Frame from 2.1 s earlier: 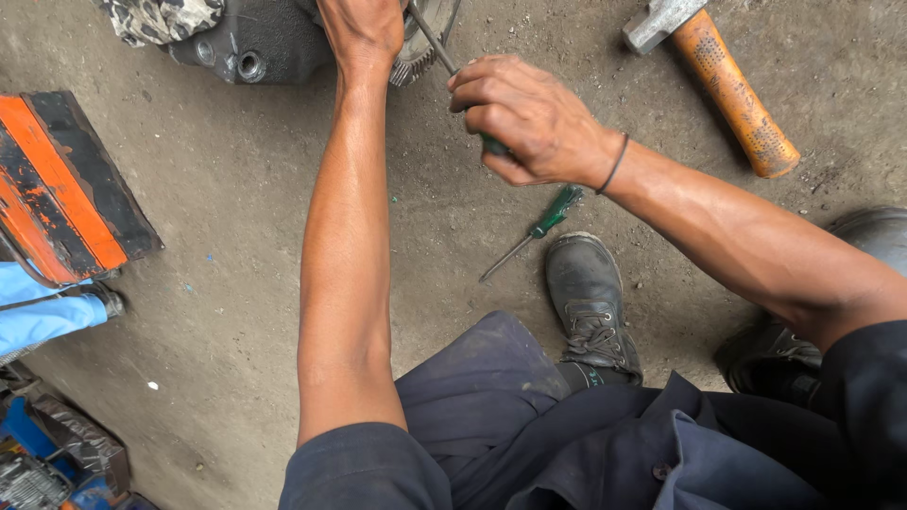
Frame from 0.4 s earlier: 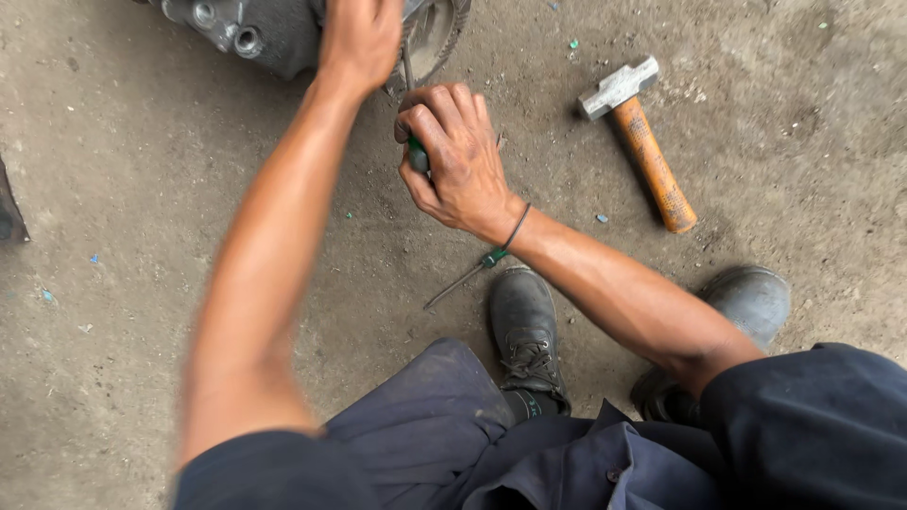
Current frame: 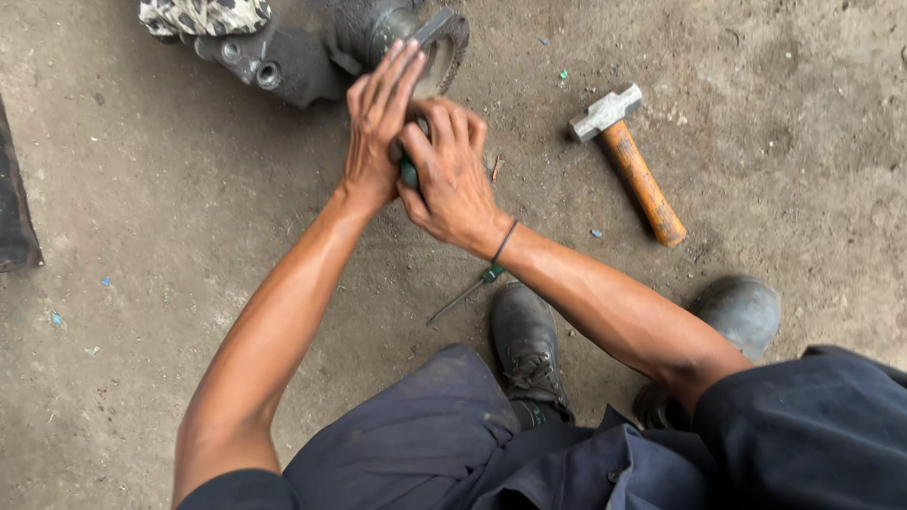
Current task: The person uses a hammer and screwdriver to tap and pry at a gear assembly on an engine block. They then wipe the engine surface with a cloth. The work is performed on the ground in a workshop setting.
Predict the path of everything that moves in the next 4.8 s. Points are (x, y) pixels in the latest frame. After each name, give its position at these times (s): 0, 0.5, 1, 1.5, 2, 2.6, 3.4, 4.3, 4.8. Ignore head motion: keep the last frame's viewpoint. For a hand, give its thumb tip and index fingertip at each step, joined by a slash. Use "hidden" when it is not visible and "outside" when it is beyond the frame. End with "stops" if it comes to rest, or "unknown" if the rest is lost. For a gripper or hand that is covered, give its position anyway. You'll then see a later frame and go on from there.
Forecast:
sledge hammer with orange wooden handle: (626, 156) (626, 156) (630, 142) (533, 245) (494, 245) (526, 213) (590, 160) (687, 153) (687, 153)
large green-handled screwdriver: (404, 139) (415, 118) (417, 107) (423, 99) (416, 105) (414, 96) (414, 100) (476, 93) (556, 116)
toothed metal gear flange: (432, 54) (432, 54) (432, 54) (432, 54) (432, 54) (432, 54) (432, 54) (461, 48) (441, 74)
left hand: (420, 108)/(414, 49) (426, 104)/(414, 33) (425, 86)/(423, 18) (430, 88)/(431, 16) (423, 90)/(423, 17) (422, 87)/(412, 13) (428, 94)/(405, 19) (441, 73)/(431, 22) (426, 60)/(430, 42)
right hand: (408, 178)/(404, 138) (453, 213)/(466, 170) (599, 133)/(642, 114) (510, 276)/(519, 228) (471, 272)/(480, 234) (502, 242)/(516, 208) (562, 153)/(584, 147) (501, 77)/(492, 93) (614, 53)/(594, 87)

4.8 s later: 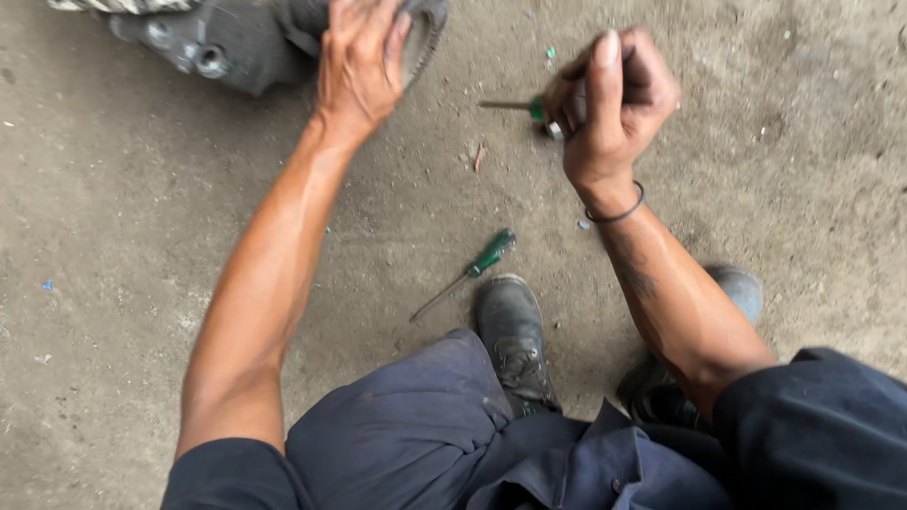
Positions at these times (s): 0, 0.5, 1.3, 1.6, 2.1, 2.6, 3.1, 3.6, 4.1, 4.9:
sledge hammer with orange wooden handle: (557, 130) (557, 130) (557, 130) (608, 129) (647, 200) (730, 188) (629, 223) (608, 220) (597, 200) (596, 236)
large green-handled screwdriver: (539, 108) (500, 58) (431, 26) (420, 44) (449, 47) (418, 47) (403, 76) (403, 72) (393, 70) (373, 97)
toothed metal gear flange: (411, 40) (443, 55) (479, 35) (479, 35) (479, 35) (479, 35) (479, 35) (479, 35) (479, 35) (379, 83)
left hand: (394, 20)/outside outside/(370, 3) (444, 67)/(456, 38) (428, 44)/(442, 14) (446, 53)/(467, 20) (436, 61)/(449, 18) (418, 78)/(427, 43) (420, 69)/(422, 35) (419, 77)/(416, 38) (417, 113)/(396, 48)
right hand: (609, 43)/(582, 77) (573, 12)/(544, 59) (476, 33)/(470, 6) (568, 120)/(607, 100) (561, 195)/(577, 164) (591, 177)/(578, 156) (508, 239)/(532, 198) (482, 234)/(505, 192) (492, 203)/(519, 170) (366, 95)/(335, 41)

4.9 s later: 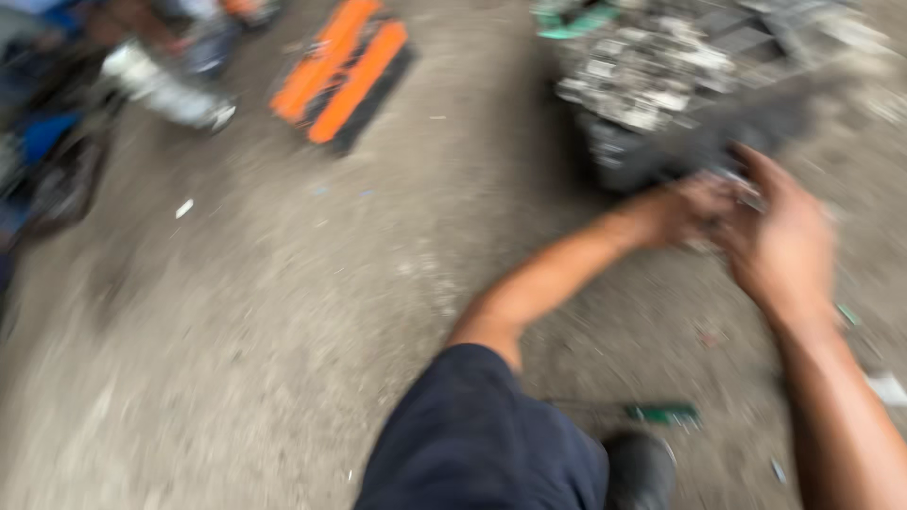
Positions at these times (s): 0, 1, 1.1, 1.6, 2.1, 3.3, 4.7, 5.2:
sledge hammer with orange wooden handle: (887, 392) (887, 392) (887, 392) (887, 392) (887, 392) outside (819, 496) (861, 378)
large green-handled screwdriver: (740, 195) (836, 211) (843, 232) (887, 281) (845, 257) (768, 240) (768, 230) (765, 226)
toothed metal gear flange: (723, 198) (791, 203) (792, 205) (815, 223) (813, 222) outside stops
left hand: (731, 239)/(758, 185) (773, 234)/(797, 188) (781, 206)/(806, 175) (794, 194)/(825, 182) (798, 194)/(825, 180) (778, 259)/(800, 239) (758, 236)/(791, 225) (757, 237)/(791, 222)
right hand: (737, 191)/(746, 148) (823, 215)/(837, 199) (848, 225)/(854, 228) outside/(904, 283) (853, 249)/(858, 264) (899, 376)/outside (734, 406)/(760, 406) (739, 371)/(779, 362)

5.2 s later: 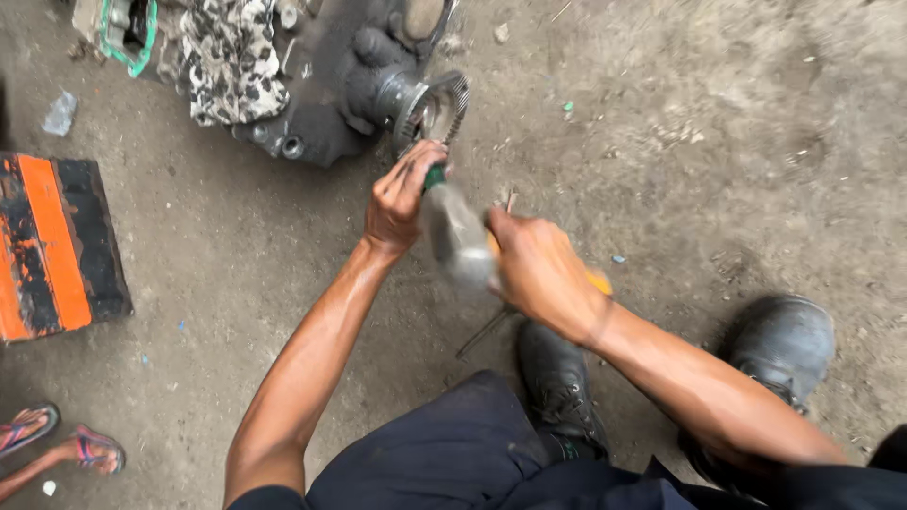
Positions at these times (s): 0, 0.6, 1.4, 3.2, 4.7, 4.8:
sledge hammer with orange wooden handle: (496, 249) (693, 205) (556, 66) hidden (502, 89) (502, 88)
large green-handled screwdriver: (431, 167) (440, 138) (445, 142) (448, 147) (392, 180) (394, 178)
toothed metal gear flange: (432, 118) (432, 118) (405, 119) (402, 130) (368, 127) (368, 127)
left hand: (438, 177)/(436, 153) (424, 171)/(398, 117) (395, 135)/(385, 97) (364, 89)/(363, 96) (407, 182)/(414, 161) (404, 183)/(414, 161)
right hand: (493, 285)/(500, 258) (591, 177)/(638, 164) (441, 171)/(447, 162) (460, 166)/(466, 150) (507, 77)/(502, 77) (503, 83)/(500, 82)

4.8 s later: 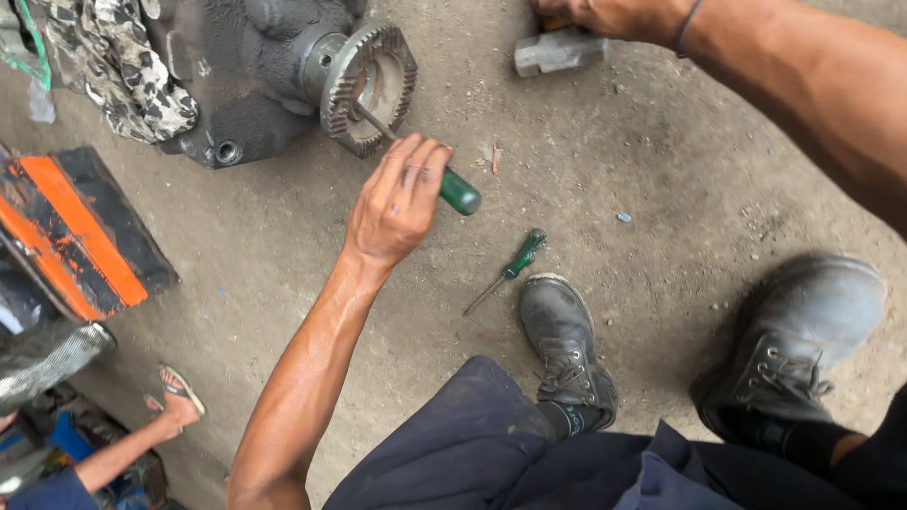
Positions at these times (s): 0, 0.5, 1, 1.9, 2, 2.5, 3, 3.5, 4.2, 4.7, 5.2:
sledge hammer with orange wooden handle: (558, 28) (615, 91) (702, 307) (618, 309) (702, 371) (647, 316) (695, 286) (584, 189) (766, 179) (655, 161) (652, 182)
large green-handled screwdriver: (422, 163) (424, 161) (434, 171) (448, 172) (445, 169) (445, 162) (442, 162) (456, 154) (451, 150) (451, 161) (454, 168)
left hand: (431, 171)/(439, 145) (431, 175)/(442, 145) (439, 173)/(448, 149) (451, 177)/(462, 155) (451, 178)/(462, 154) (453, 169)/(464, 144) (452, 165)/(463, 138) (460, 163)/(466, 140) (459, 160)/(469, 136) (467, 176)/(475, 156) (468, 173)/(479, 152)
right hand: (560, 22)/(556, 21) (591, 108)/(614, 78) (632, 330)/(635, 307) (581, 292)/(598, 259) (617, 291)/(645, 317) (599, 299)/(625, 285) (651, 272)/(672, 254) (609, 177)/(608, 182) (684, 210)/(673, 198) (610, 172)/(617, 188) (615, 186)/(626, 182)

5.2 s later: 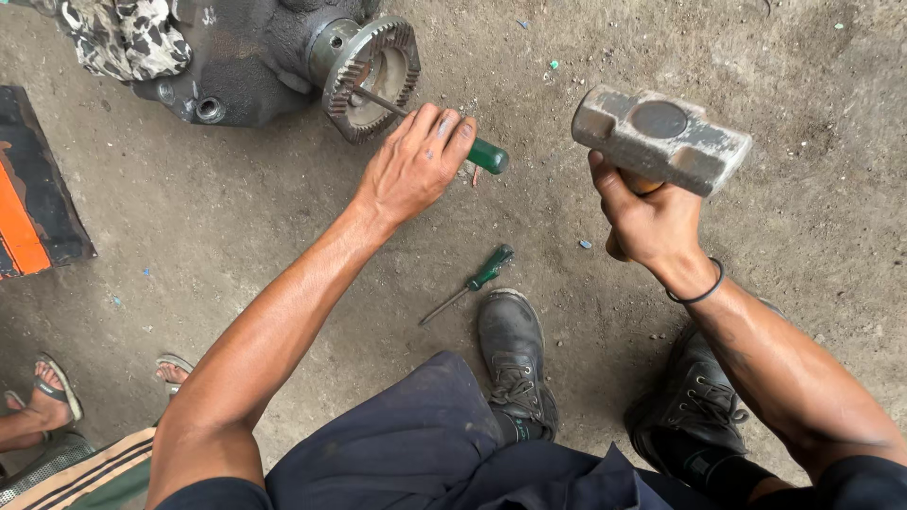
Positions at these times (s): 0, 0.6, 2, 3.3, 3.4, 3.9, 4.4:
sledge hammer with orange wooden handle: (651, 160) (653, 166) (668, 118) (680, 105) (680, 105) (680, 105) hidden
large green-handled screwdriver: (437, 133) (444, 119) (447, 95) (433, 22) (440, 13) (488, 62) hidden
toothed metal gear flange: (373, 78) (373, 78) (373, 78) (353, 76) (354, 69) (335, 37) (291, 0)
left hand: (450, 141)/(465, 119) (453, 121)/(465, 101) (453, 106)/(467, 84) (303, 25)/(329, 21) (300, 18)/(325, 2) outside outside
right hand: (600, 165)/(607, 163) (602, 163)/(610, 157) (627, 111)/(660, 98) outside outside (464, 93)/(453, 81) (549, 74)/(555, 66)

